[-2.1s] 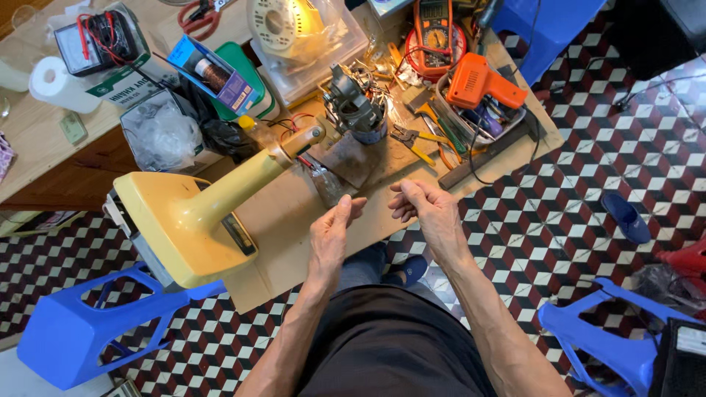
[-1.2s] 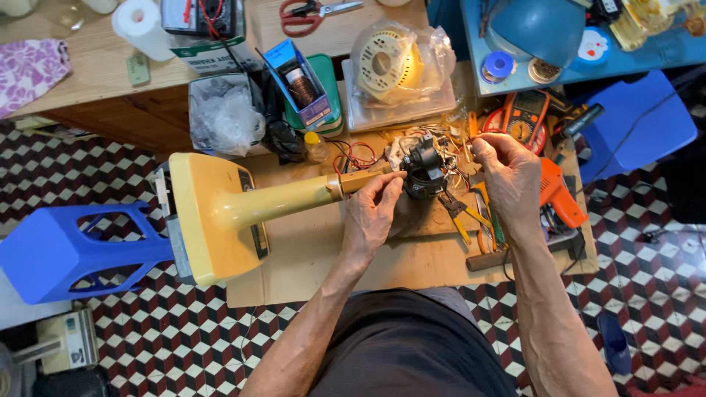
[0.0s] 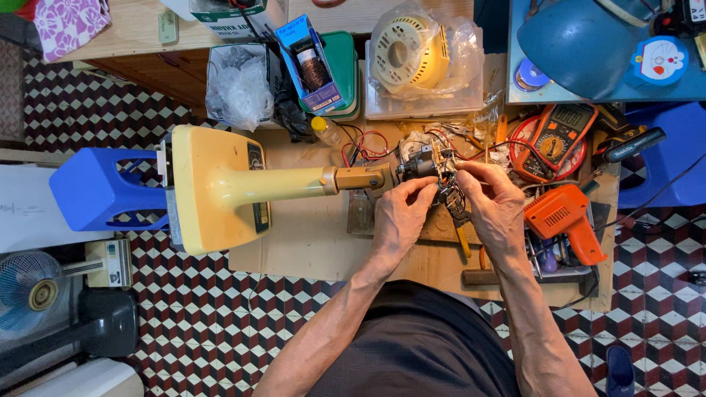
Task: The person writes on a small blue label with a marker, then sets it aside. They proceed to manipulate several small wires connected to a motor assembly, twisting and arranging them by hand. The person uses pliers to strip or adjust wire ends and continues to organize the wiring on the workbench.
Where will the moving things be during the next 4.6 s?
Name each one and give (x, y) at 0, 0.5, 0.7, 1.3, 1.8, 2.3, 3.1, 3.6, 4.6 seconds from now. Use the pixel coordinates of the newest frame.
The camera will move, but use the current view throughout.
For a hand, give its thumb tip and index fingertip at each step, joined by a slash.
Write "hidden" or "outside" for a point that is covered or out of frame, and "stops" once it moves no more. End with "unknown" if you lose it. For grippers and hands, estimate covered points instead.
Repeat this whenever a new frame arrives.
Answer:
right hand: (462, 177)/(460, 166) (454, 185)/(453, 172) (455, 185)/(452, 173) (454, 162)/(456, 160) (474, 165)/(473, 163) (477, 163)/(477, 158) (475, 168)/(475, 163) (463, 183)/(461, 175) (455, 190)/(458, 177)

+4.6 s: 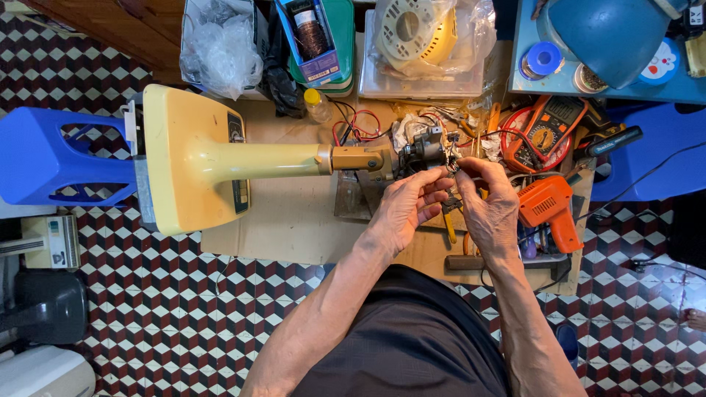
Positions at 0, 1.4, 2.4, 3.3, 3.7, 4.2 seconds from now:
bunch of thin motor wires: (452, 165) (454, 161) (455, 159) (462, 148) (459, 147) (452, 152)
left hand: (435, 171)/(445, 171) (440, 165)/(443, 171) (441, 163)/(443, 169) (458, 142)/(457, 136) (457, 141)/(453, 142) (448, 140)/(445, 143)
right hand: (460, 175)/(463, 162) (468, 165)/(467, 155) (486, 141)/(476, 142) (471, 142)/(473, 128) (469, 145)/(468, 133) (459, 154)/(456, 149)

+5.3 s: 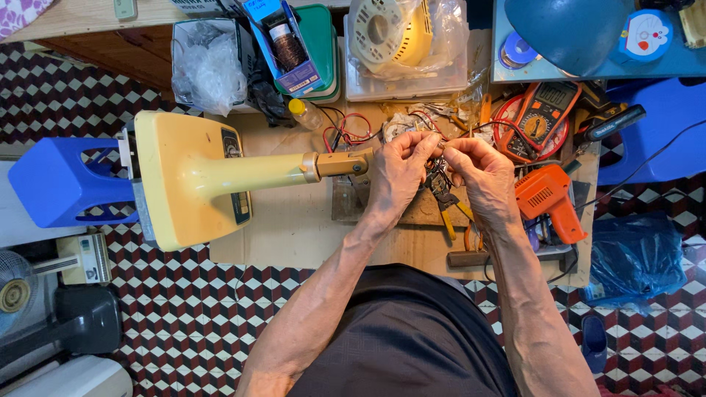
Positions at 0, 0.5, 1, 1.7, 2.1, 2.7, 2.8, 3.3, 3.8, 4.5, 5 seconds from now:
bunch of thin motor wires: (440, 151) (443, 152) (451, 150) (463, 143) (467, 139) (465, 139) (464, 140) (466, 141) (465, 145) (468, 166) (464, 172)
left hand: (433, 139)/(437, 139) (438, 140)/(442, 140) (448, 142)/(449, 145) (458, 135)/(459, 148) (463, 147)/(457, 142) (462, 146)/(457, 141) (461, 146)/(456, 142) (461, 148)/(457, 143) (460, 150)/(457, 143) (462, 171)/(462, 162) (459, 175)/(456, 169)
right hand: (449, 152)/(447, 150) (452, 154)/(449, 151) (461, 155)/(460, 150) (469, 148)/(463, 149) (475, 142)/(471, 140) (469, 147)/(467, 143) (467, 147)/(469, 141) (469, 148)/(473, 145) (468, 152)/(469, 149) (468, 174)/(469, 170) (464, 178)/(468, 176)

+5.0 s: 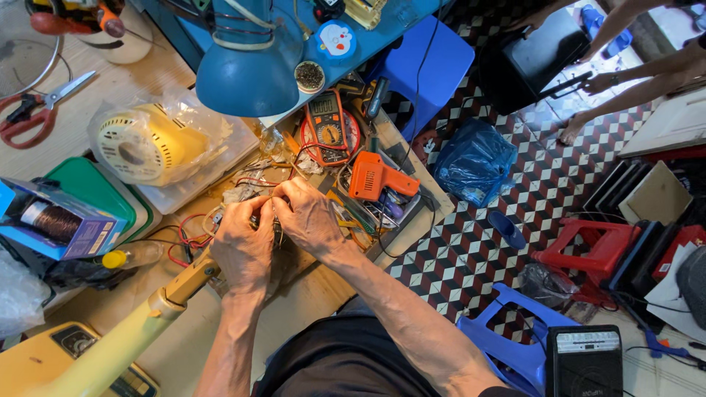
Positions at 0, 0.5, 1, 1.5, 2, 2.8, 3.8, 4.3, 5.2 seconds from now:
bunch of thin motor wires: (271, 196) (271, 195) (271, 194) (271, 195) (270, 194) (270, 194) (258, 176) (255, 171) (250, 168)
left hand: (267, 202)/(263, 199) (267, 202)/(263, 199) (267, 201)/(262, 197) (268, 202)/(263, 198) (266, 201)/(260, 198) (267, 201)/(261, 198) (255, 182)/(251, 178) (253, 176)/(248, 174) (249, 174)/(242, 174)
right hand: (277, 200)/(280, 196) (276, 199)/(279, 197) (275, 197)/(278, 196) (276, 198)/(279, 197) (275, 198)/(277, 195) (275, 197)/(277, 195) (263, 177)/(265, 173) (251, 156)/(249, 164) (251, 157)/(250, 162)

